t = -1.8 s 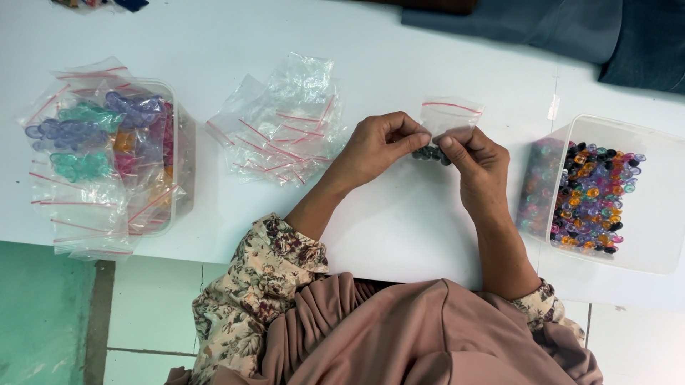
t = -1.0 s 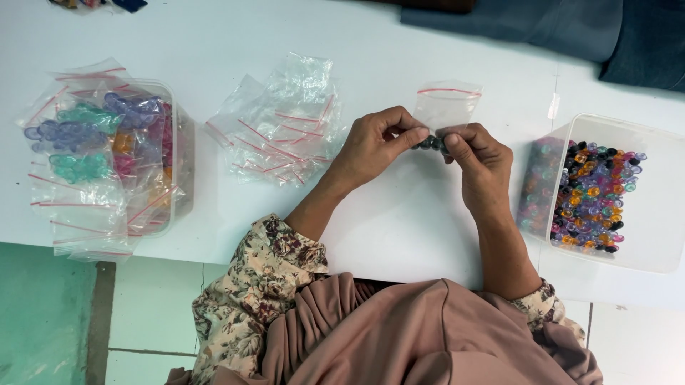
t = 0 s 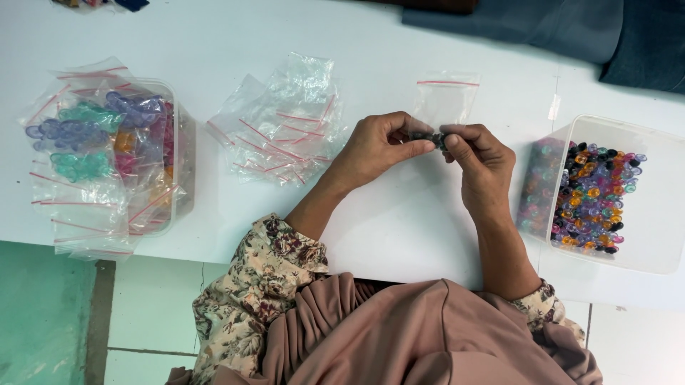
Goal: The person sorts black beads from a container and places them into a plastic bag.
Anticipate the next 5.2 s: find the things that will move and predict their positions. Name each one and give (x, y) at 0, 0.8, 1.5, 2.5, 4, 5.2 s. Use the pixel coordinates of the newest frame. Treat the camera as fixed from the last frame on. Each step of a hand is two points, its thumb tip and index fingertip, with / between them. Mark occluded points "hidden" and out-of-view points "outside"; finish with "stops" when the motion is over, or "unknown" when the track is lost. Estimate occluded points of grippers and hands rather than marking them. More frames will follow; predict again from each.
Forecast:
zip bag filled with black beads: (442, 111) (444, 138) (437, 140) (435, 140) (423, 147) (424, 138)
left hand: (432, 147)/(428, 137) (433, 147)/(431, 145) (433, 142)/(427, 139) (435, 144)/(427, 146) (424, 133)/(426, 128) (419, 147)/(416, 143)
right hand: (451, 136)/(445, 132) (442, 138)/(443, 138) (447, 141)/(448, 143) (446, 139)/(448, 139) (404, 167)/(408, 161) (411, 152)/(412, 155)

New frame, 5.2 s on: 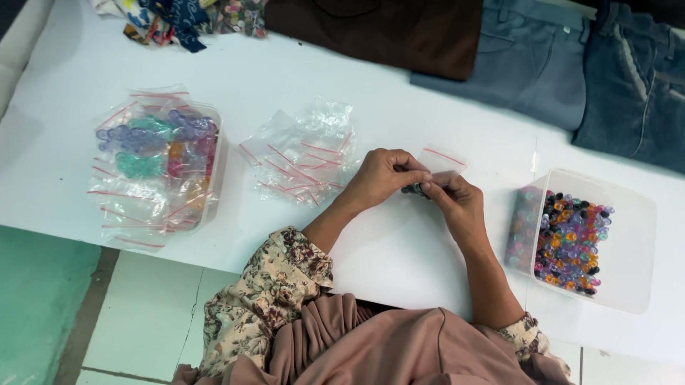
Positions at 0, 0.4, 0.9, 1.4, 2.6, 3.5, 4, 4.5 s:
zip bag filled with black beads: (433, 171) (429, 168) (378, 189) (180, 122) (138, 129) stops
left hand: (429, 178)/(425, 176) (419, 177)/(417, 170) (256, 184)/(254, 171) (125, 209)/(78, 197) (290, 187)/(309, 176) (533, 225)/(554, 208) (520, 244)/(547, 202) (526, 232)/(543, 233)
right hand: (421, 183)/(422, 186) (417, 181)/(419, 189) (377, 206)/(368, 197) (174, 154)/(205, 168) (409, 179)/(388, 161) (563, 252)/(577, 221) (594, 255)/(594, 209) (590, 271)/(583, 241)

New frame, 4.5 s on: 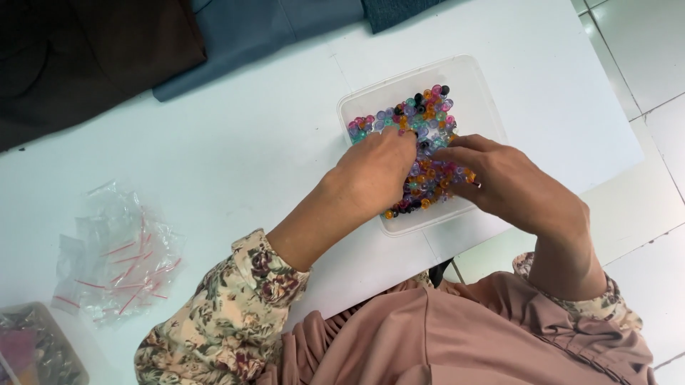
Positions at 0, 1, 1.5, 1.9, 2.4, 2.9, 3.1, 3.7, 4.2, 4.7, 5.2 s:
black bead: hidden hidden hidden (363, 164) (292, 175) (244, 191) (233, 191) (216, 193) (240, 179) stops
black bead: hidden hidden hidden hidden hidden (237, 352) (238, 320) (242, 237) (245, 180) (256, 179) (256, 179)
left hand: (383, 178)/(399, 166) (391, 143)/(394, 148) (388, 141)/(388, 145) (358, 174)/(355, 160) (281, 186)/(278, 175) (237, 203)/(230, 196) (225, 203)/(221, 194) (206, 207)/(202, 203) (236, 188)/(229, 182) (363, 155)/(367, 155) (386, 145)/(389, 157)
right hand: (449, 188)/(429, 158) (429, 132)/(420, 123) (428, 141)/(420, 130) (429, 145)/(426, 133) (362, 164)/(357, 154) (238, 291)/(230, 273) (239, 351)/(218, 346) (222, 299)/(214, 297) (250, 191)/(236, 183) (390, 154)/(385, 148) (418, 149)/(405, 143)

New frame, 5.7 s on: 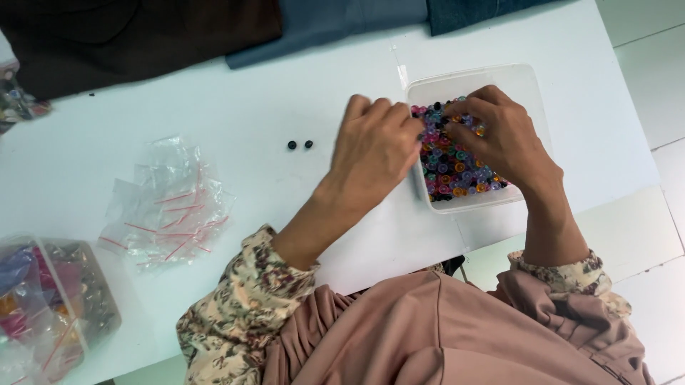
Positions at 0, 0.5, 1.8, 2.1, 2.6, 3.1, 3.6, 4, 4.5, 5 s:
black bead: (420, 137) (296, 176) (294, 169) stops
black bead: hidden (323, 173) (309, 168) stops
black bead: hidden hidden hidden (447, 145) (326, 198) (318, 198) (311, 198) stops
black bead: hidden hidden hidden hidden hidden hidden hidden hidden (450, 151) (335, 226)
left hand: (415, 142)/(413, 133) (294, 183)/(287, 174) (428, 151)/(433, 156) (431, 135)/(433, 138) (300, 208)/(292, 200) (311, 196)/(307, 186) (431, 167)/(433, 171) (425, 161)/(429, 166) (436, 150)/(431, 153) (302, 237)/(297, 230)
right hand: (449, 127)/(452, 113) (326, 181)/(320, 171) (458, 172)/(456, 162) (451, 152)/(454, 145) (327, 204)/(321, 194) (337, 214)/(328, 204) (463, 190)/(453, 176) (460, 186)/(456, 174) (456, 161)/(457, 148) (336, 231)/(329, 223)

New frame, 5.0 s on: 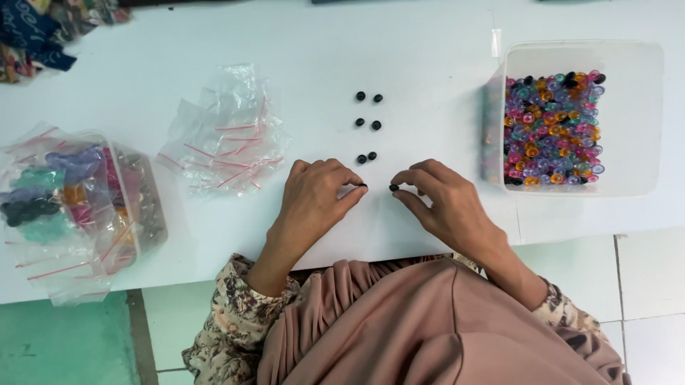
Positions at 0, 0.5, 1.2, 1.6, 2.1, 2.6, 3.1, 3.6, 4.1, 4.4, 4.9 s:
clear zip bag: hidden hidden hidden hidden hidden hidden hidden hidden hidden (221, 129) (317, 106)
black bead: (394, 187) hidden hidden hidden (377, 181) stops
black bead: hidden hidden hidden hidden (401, 69) (357, 80) (347, 95) stops
black bead: hidden hidden hidden hidden (434, 92) (379, 27) (391, 21) (374, 61) (356, 100) stops
left hand: (363, 189)/(357, 183) (410, 169)/(409, 160) (513, 139)/(515, 148) (513, 133)/(514, 143) (395, 67)/(391, 68) (351, 79)/(351, 80) (340, 87)/(342, 82) (313, 100)/(316, 91) (183, 156)/(175, 139) (185, 154)/(179, 138) (320, 111)/(320, 100)
right hand: (399, 190)/(395, 180) (434, 194)/(428, 185) (580, 128)/(574, 116) (576, 120)/(575, 113) (436, 99)/(439, 84) (390, 94)/(385, 84) (397, 26)/(392, 16) (340, 92)/(329, 83) (232, 138)/(230, 130) (244, 131)/(234, 128) (332, 112)/(325, 99)

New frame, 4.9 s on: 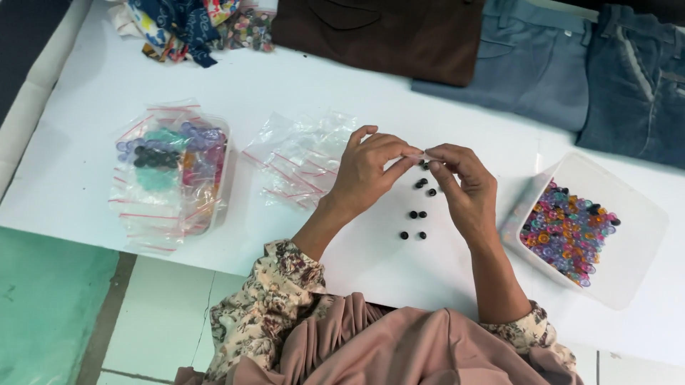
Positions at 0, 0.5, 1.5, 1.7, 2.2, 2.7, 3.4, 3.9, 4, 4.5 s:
clear zip bag: (417, 156) (428, 155) (419, 159) (406, 145) (409, 152) (415, 160) (408, 140) (419, 159) (421, 162) (422, 164)
black bead: (423, 181) (423, 181) (423, 181) (423, 181) (423, 181) (423, 181) (423, 181) (443, 173) (446, 169) hidden
black bead: (431, 192) (431, 192) (431, 192) (431, 192) (431, 192) (437, 189) (445, 185) (452, 175) (453, 171) hidden
black bead: (418, 185) (418, 185) (418, 185) (418, 185) (418, 185) (418, 185) (418, 185) (445, 174) (447, 171) hidden
black bead: (430, 190) (430, 190) (430, 190) (430, 190) (430, 190) (430, 190) (432, 190) (448, 176) (450, 172) hidden
black bead: (422, 163) (422, 163) (422, 163) (422, 163) (433, 155) hidden hidden hidden hidden hidden
black bead: (426, 167) (426, 167) (426, 167) (426, 167) (442, 159) (439, 162) hidden hidden hidden hidden
left hand: (416, 161)/(418, 153) (421, 154)/(419, 150) (429, 176)/(426, 145) (420, 163)/(412, 130) (423, 171)/(415, 137) (427, 179)/(422, 145) (419, 159)/(409, 125) (429, 178)/(424, 142) (430, 180)/(427, 146) (436, 184)/(430, 148)
right hand: (431, 164)/(428, 153) (431, 166)/(439, 155) (453, 162)/(448, 155) (441, 159)/(441, 151) (434, 162)/(436, 150) (433, 165)/(438, 150) (434, 190)/(438, 176) (439, 175)/(444, 165) (443, 172)/(449, 161) (437, 173)/(443, 158)

